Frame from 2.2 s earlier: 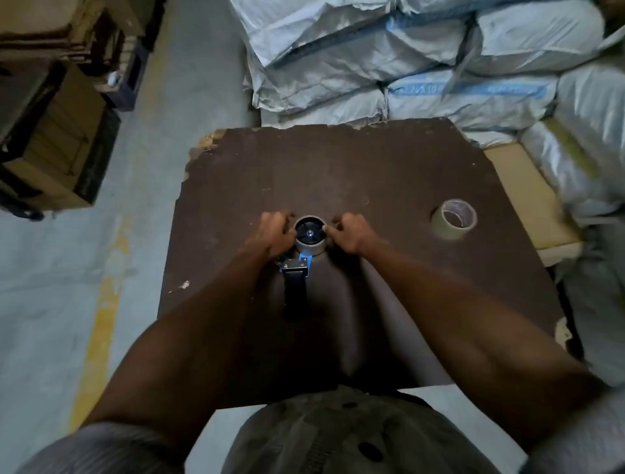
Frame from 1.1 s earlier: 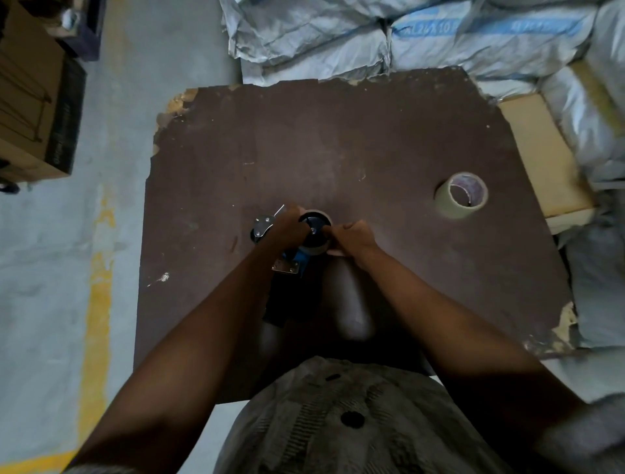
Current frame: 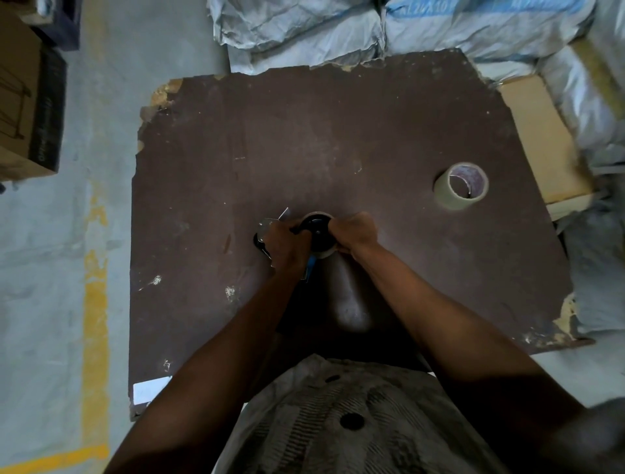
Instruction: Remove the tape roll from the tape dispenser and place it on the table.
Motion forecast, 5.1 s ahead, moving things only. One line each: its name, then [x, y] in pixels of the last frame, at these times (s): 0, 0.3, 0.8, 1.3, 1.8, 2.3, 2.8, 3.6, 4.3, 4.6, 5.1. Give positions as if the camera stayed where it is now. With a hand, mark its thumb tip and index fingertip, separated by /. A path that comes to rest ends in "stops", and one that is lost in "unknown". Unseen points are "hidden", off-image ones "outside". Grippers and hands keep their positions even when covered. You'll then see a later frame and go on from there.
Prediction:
left hand: [307, 232]/[307, 223] [310, 231]/[305, 223] [310, 230]/[304, 234] [311, 237]/[312, 239] [317, 237]/[319, 225] [321, 236]/[315, 231] [309, 236]/[303, 232] [303, 247]/[294, 232] [303, 246]/[297, 233] [304, 251]/[298, 230] [312, 254]/[299, 222]
right hand: [329, 222]/[331, 233] [326, 224]/[333, 232] [333, 232]/[339, 236] [335, 238]/[337, 247] [333, 230]/[339, 239] [331, 227]/[344, 230] [341, 241]/[341, 250] [330, 231]/[334, 232] [307, 259]/[325, 214] [311, 254]/[326, 222] [313, 252]/[328, 223]

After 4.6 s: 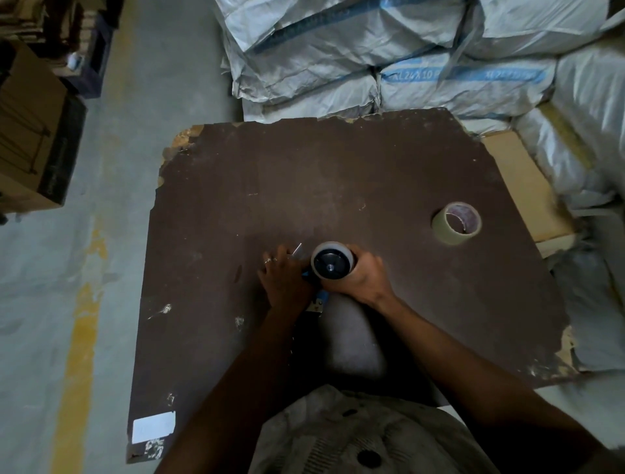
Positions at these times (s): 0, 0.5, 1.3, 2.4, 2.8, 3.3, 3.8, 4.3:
blue and black tape dispenser: [310, 291] [312, 293] [318, 293] [323, 288] [326, 292] stops
thin tape roll with white core: [332, 262] [336, 263] [344, 263] [350, 259] [354, 265] [358, 265] [362, 267] [364, 269]
left hand: [313, 282]/[307, 262] [321, 286]/[308, 255] [329, 285]/[316, 250] [326, 274]/[320, 262] [338, 279]/[322, 264] [345, 283]/[328, 254] [349, 286]/[325, 265] [352, 285]/[325, 267]
right hand: [321, 285]/[335, 255] [324, 283]/[336, 256] [332, 288]/[345, 252] [337, 282]/[350, 246] [341, 289]/[351, 253] [346, 289]/[352, 254] [351, 294]/[356, 255] [355, 294]/[360, 256]

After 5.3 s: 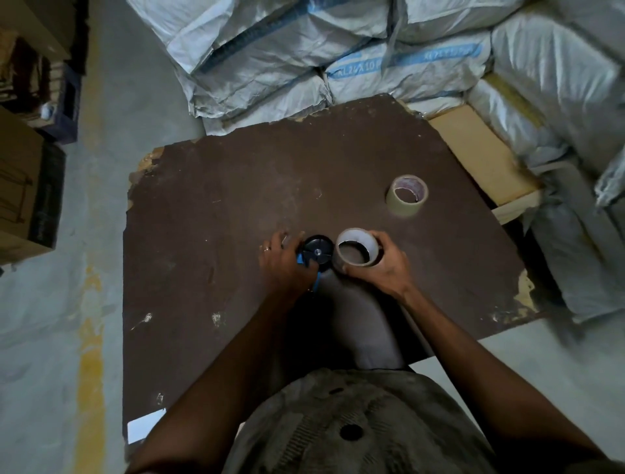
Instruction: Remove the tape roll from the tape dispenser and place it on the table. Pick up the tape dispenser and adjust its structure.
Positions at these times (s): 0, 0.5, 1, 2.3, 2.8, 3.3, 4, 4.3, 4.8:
blue and black tape dispenser: [302, 274] [300, 275] [300, 275] [296, 277] [297, 276] [309, 252] [336, 217] [336, 217] [332, 213]
thin tape roll with white core: [356, 250] [445, 270] [483, 271] stops
left hand: [312, 263]/[301, 236] [382, 306]/[379, 281] [403, 309]/[391, 286] [259, 304]/[262, 297] [256, 296]/[262, 295] [271, 274]/[292, 274] [296, 216]/[312, 225] [307, 213]/[328, 234] [313, 227]/[323, 229]
right hand: [345, 271]/[362, 240] [433, 284]/[460, 258] [473, 287]/[503, 261] [292, 308]/[303, 314] [284, 310]/[283, 311] [300, 272]/[303, 278] [331, 256]/[338, 269] [335, 259]/[342, 271] [330, 253]/[336, 264]

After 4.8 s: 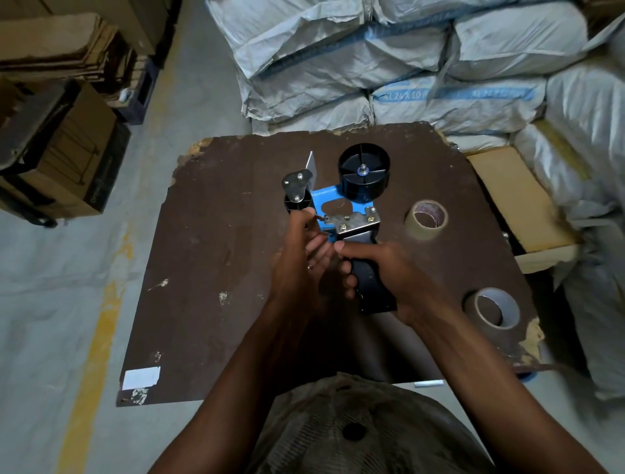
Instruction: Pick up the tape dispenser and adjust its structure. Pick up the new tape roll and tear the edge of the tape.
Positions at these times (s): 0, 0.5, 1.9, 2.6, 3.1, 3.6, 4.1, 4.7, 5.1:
blue and black tape dispenser: [344, 215] [354, 215] [347, 253] [345, 266] [348, 261] [351, 258] [351, 265] stops
yellowish tape roll with printed core: [426, 220] [426, 220] [426, 220] [426, 220] [426, 219] [425, 224] [380, 228] [371, 228] [378, 219]
left hand: [322, 223]/[331, 225] [329, 207]/[351, 238] [290, 270]/[305, 272] [311, 269]/[315, 270] [325, 251]/[331, 253] [334, 246]/[338, 253] [402, 244]/[366, 196] [371, 210]/[368, 195] [366, 218]/[371, 224]
right hand: [331, 247]/[335, 257] [339, 244]/[338, 253] [336, 278]/[337, 282] [336, 286]/[338, 301] [422, 233]/[422, 230] [418, 237]/[418, 232] [392, 207]/[393, 227] [385, 228]/[372, 217] [396, 208]/[388, 206]

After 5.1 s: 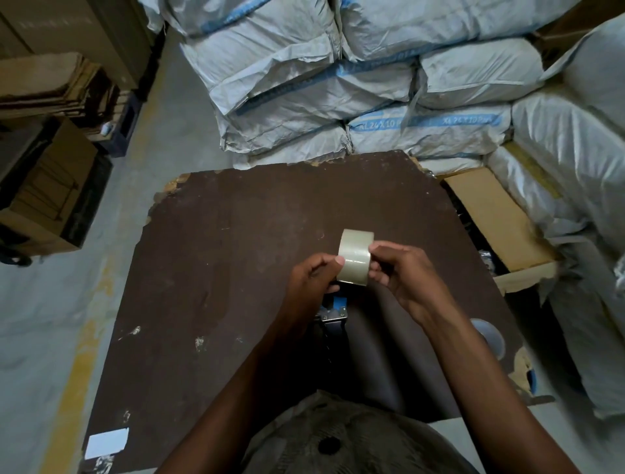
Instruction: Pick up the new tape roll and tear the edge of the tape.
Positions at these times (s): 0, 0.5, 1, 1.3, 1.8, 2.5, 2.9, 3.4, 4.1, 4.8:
yellowish tape roll with printed core: [354, 257] [348, 270] [346, 268] [342, 273] [353, 265] [350, 261] [349, 264] [349, 265] [351, 272] [343, 273]
left hand: [339, 260]/[345, 267] [334, 248]/[340, 262] [336, 261]/[342, 257] [331, 251]/[337, 258] [346, 274]/[346, 259] [346, 273]/[345, 256] [344, 264]/[339, 253] [354, 288]/[348, 289] [349, 289]/[340, 293] [337, 266]/[328, 243]
right hand: [369, 249]/[361, 247] [365, 248]/[356, 255] [358, 261]/[351, 249] [357, 273]/[345, 255] [371, 250]/[363, 257] [368, 249]/[372, 272] [364, 251]/[372, 270] [367, 246]/[362, 260] [362, 262]/[362, 277] [353, 279]/[336, 262]

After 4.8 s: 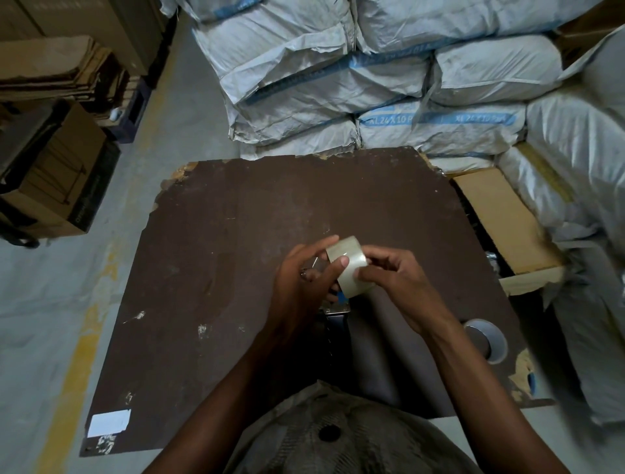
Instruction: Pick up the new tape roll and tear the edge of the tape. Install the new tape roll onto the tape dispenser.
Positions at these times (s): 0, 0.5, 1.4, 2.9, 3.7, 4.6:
yellowish tape roll with printed core: [350, 266] [349, 283] [352, 281] [346, 263] [347, 265] [348, 272]
left hand: [343, 259]/[335, 236] [333, 263]/[331, 269] [327, 270]/[326, 272] [343, 285]/[332, 236] [356, 284]/[349, 252] [351, 289]/[343, 261]
right hand: [358, 273]/[342, 255] [350, 284]/[339, 275] [350, 291]/[353, 255] [347, 290]/[347, 240] [354, 286]/[351, 255] [349, 293]/[351, 265]

